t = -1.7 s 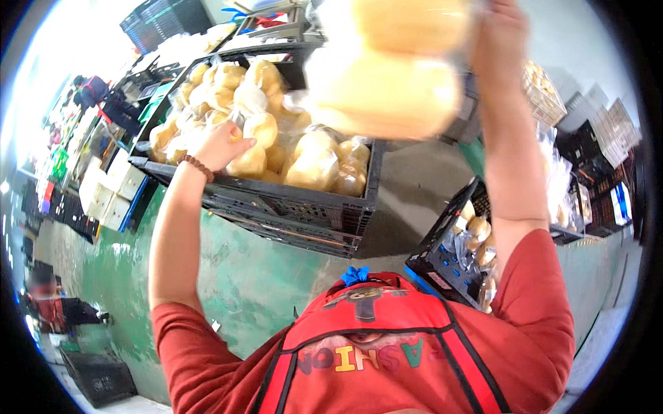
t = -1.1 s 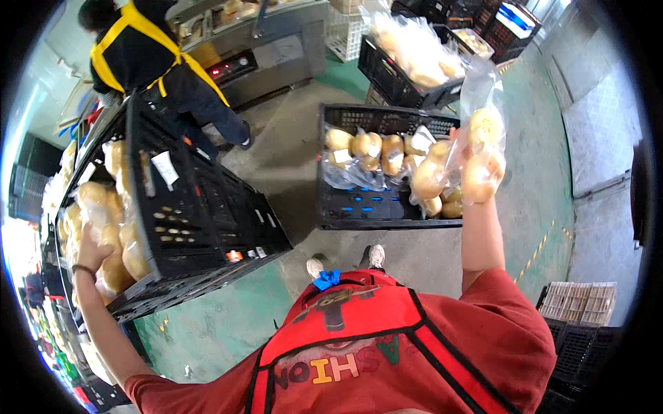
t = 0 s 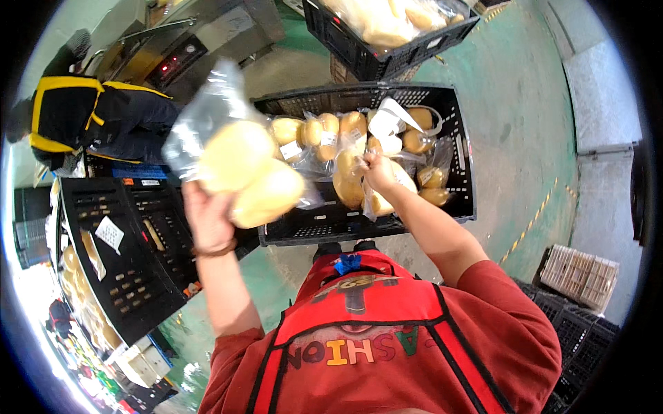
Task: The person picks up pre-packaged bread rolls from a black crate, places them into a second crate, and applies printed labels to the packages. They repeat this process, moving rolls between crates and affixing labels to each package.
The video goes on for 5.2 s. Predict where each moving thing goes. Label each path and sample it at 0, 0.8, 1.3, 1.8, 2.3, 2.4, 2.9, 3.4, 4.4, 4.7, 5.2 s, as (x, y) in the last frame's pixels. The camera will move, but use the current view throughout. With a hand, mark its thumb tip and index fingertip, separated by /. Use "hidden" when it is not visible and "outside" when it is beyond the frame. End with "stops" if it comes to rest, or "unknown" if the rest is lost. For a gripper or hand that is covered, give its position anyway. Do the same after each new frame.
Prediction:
clear bag of bread rolls: (247, 171) (300, 186) (300, 197) stops
clear bag of bread rolls: (349, 176) (337, 196) (336, 194) (339, 199) (330, 193) (331, 195) (334, 206) (336, 205) (335, 194) stops
clear bag of bread rolls: (387, 188) (366, 203) (372, 201) (372, 204) (385, 186) (384, 184) (375, 189) stops
strip of printed labels: (392, 122) (392, 122) (392, 122) (392, 122) (392, 122) (392, 122) (392, 122) (392, 118) (342, 222) (318, 254) (301, 219)
left hand: (230, 189)/(202, 157) (299, 191)/(271, 178) (303, 194)/(276, 175) (331, 193)/(348, 165) (320, 171)/(311, 171) (319, 171)/(314, 174) (329, 180)/(322, 182) (330, 195)/(328, 187) (305, 249)/(319, 243) (321, 257)/(332, 247) (284, 205)/(284, 195)
right hand: (361, 164)/(363, 165) (363, 204)/(359, 181) (398, 187)/(416, 170) (366, 207)/(362, 184) (387, 185)/(404, 185) (388, 181)/(405, 185) (377, 193)/(395, 194) (418, 137)/(421, 130) (310, 280)/(297, 275) (321, 240)/(316, 215) (338, 245)/(326, 232)

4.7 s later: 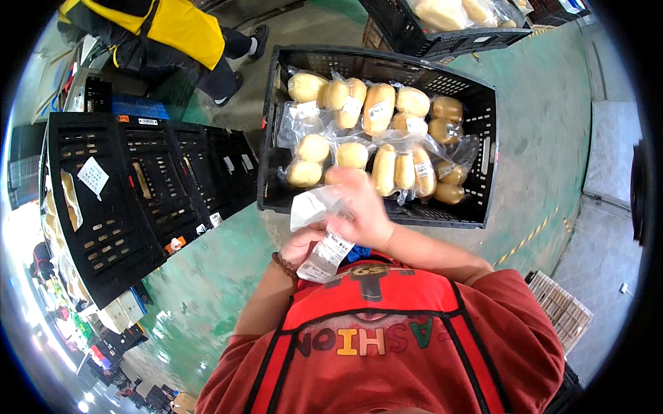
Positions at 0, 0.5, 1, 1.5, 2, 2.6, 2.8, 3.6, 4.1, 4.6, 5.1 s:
strip of printed labels: (323, 233) (312, 190) (275, 222) (313, 204) (322, 201) (345, 226) (348, 212) (330, 209) (327, 203) (305, 198) (307, 216)
small white printed label: hidden hidden hidden hidden hidden hidden hidden (333, 214) (350, 164) (353, 159) (353, 159)
small white printed label: hidden hidden hidden hidden hidden hidden hidden hidden hidden (302, 196) (322, 160)
left hand: (322, 233)/(336, 224) (293, 170)/(295, 159) (200, 223)/(183, 220) (313, 222)/(316, 218) (331, 219)/(325, 194) (347, 236)/(346, 230) (344, 231)/(349, 225) (334, 221)/(332, 213) (316, 215)/(324, 204) (302, 203)/(305, 195) (302, 230)/(302, 225)
right hand: (328, 216)/(330, 188) (346, 225)/(334, 207) (329, 234)/(324, 225) (341, 184)/(344, 161) (336, 215)/(335, 205) (402, 178)/(404, 179) (397, 168)/(398, 168) (343, 218)/(346, 217) (356, 161)/(362, 153) (311, 205)/(312, 199) (333, 161)/(335, 161)

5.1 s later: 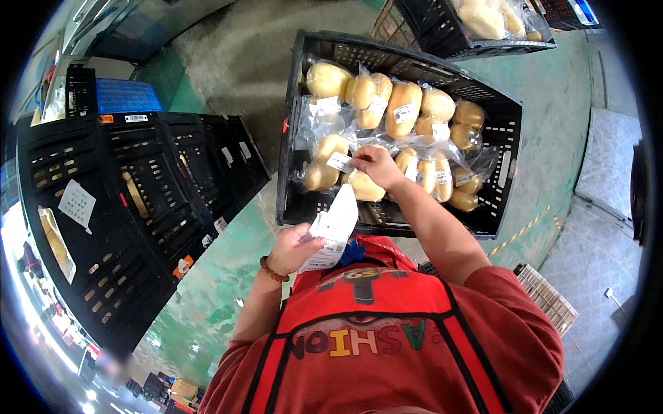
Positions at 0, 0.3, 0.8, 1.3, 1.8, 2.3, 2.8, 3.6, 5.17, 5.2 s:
strip of printed labels: (331, 230) (333, 233) (338, 232) (345, 225) (352, 225) (351, 226) (368, 221) (348, 215) (597, 136) (600, 129)
small white printed label: (340, 161) (340, 160) (345, 160) (332, 166) hidden hidden hidden hidden (347, 195) (347, 195)
left hand: (324, 243)/(323, 237) (324, 252)/(331, 241) (329, 252)/(336, 239) (337, 247)/(343, 237) (345, 245)/(349, 236) (348, 244)/(348, 240) (355, 233)/(361, 221) (333, 231)/(346, 210) (244, 240)/(256, 227) (238, 237)/(249, 226)
right hand: (353, 163)/(354, 163) (348, 159)/(352, 152) (357, 164)/(358, 162) (328, 172)/(327, 157) (378, 158)/(377, 159) (358, 177)/(357, 172) (444, 180)/(446, 180) (469, 196)/(470, 189) (531, 124)/(524, 117) (548, 113)/(540, 106)

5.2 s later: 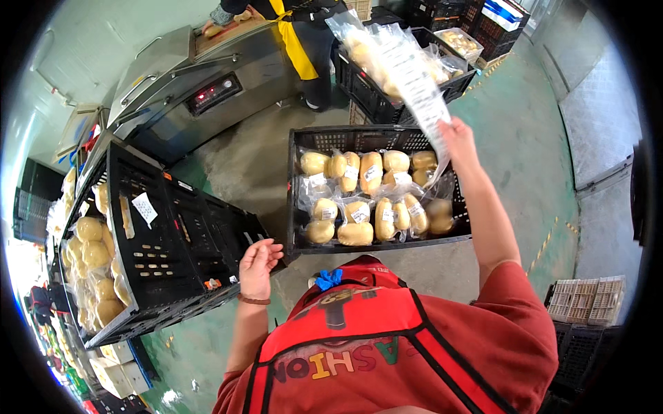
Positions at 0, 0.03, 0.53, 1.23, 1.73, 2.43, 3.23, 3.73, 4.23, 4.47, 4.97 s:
strip of printed labels: (420, 91) (427, 87) (424, 73) (430, 89) (437, 89) stops
clear bag of bread rolls: hidden hidden hidden hidden hidden hidden (119, 288) (131, 286) (124, 285) (93, 275) (162, 106)
left hand: (262, 246)/(271, 241) (259, 246)/(266, 241) (247, 264)/(247, 257) (201, 284)/(202, 276) (171, 305)/(146, 309) (142, 312)/(127, 300) (96, 290)/(81, 278) (102, 290)/(89, 269) (100, 269)/(97, 270) (92, 264)/(92, 264) (60, 278)/(61, 276)
right hand: (433, 129)/(428, 128) (443, 115)/(439, 116) (431, 64)/(436, 66) (428, 75)/(437, 72) (443, 122)/(449, 112) (359, 234)/(355, 226) (139, 243)/(122, 231) (153, 278)/(132, 288) (146, 276)/(117, 278) (113, 270)/(90, 252) (206, 67)/(180, 75)

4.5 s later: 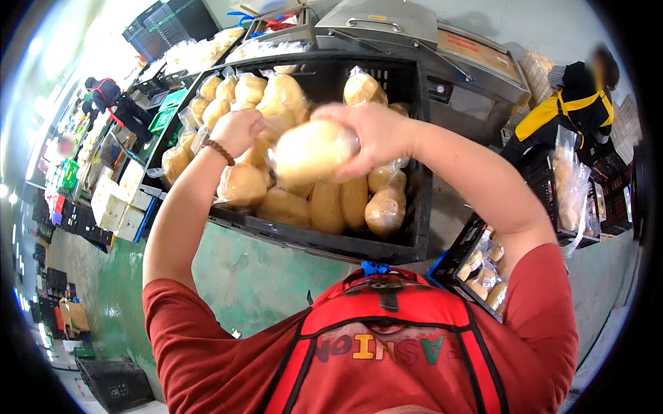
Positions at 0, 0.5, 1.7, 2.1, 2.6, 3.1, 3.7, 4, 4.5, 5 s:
clear bag of bread rolls: (313, 151) (550, 133) (540, 277) (548, 278) stops
clear bag of bread rolls: (267, 122) (250, 122) (556, 223) (538, 268) (531, 269) (538, 269) stops
clear bag of bread rolls: hidden (253, 154) (551, 242) (527, 288) (514, 271) (500, 273) (522, 256) (520, 255) (531, 251) (531, 251)
clear bag of bread rolls: hidden (251, 177) (562, 253) (547, 287) (528, 274) (520, 275) (532, 278) (534, 255) (543, 246) (521, 241)
left hand: (261, 126)/(257, 125) (215, 100)/(214, 99) (547, 229)/(553, 223) (524, 285)/(527, 282) (502, 281)/(508, 282) (492, 287)/(496, 287) (503, 285)/(508, 286) (510, 242)/(510, 249) (522, 264)/(521, 263) (506, 247)/(496, 244)
right hand: (346, 171)/(318, 121) (586, 156)/(556, 121) (550, 275)/(554, 278) (540, 270)/(533, 262) (535, 270)/(536, 264) (505, 276)/(494, 284) (524, 263)/(535, 262) (517, 269)/(533, 258) (536, 257)/(519, 252) (516, 251)/(520, 248)

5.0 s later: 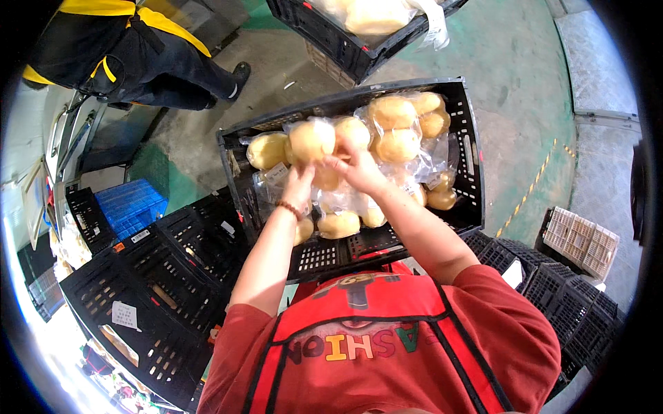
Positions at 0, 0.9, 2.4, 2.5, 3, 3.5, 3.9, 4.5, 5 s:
clear bag of bread rolls: (352, 138) (353, 144) (351, 154) stops
clear bag of bread rolls: (315, 150) (320, 147) (313, 173) stops
clear bag of bread rolls: hidden hidden (104, 298) (102, 303) (91, 371) outside outside (280, 232) (436, 186)
left hand: (314, 160)/(309, 155) (325, 175)/(296, 155) (121, 320)/(123, 320) (114, 326)/(117, 325) (111, 402)/(115, 405) outside outside (178, 380)/(163, 365) (133, 346)/(117, 333)
right hand: (327, 159)/(340, 132) (355, 133)/(347, 106) (236, 275)/(232, 251) (231, 280)/(227, 256) (187, 370)/(156, 359) outside outside/(162, 409) (303, 251)/(292, 224) (441, 196)/(455, 183)

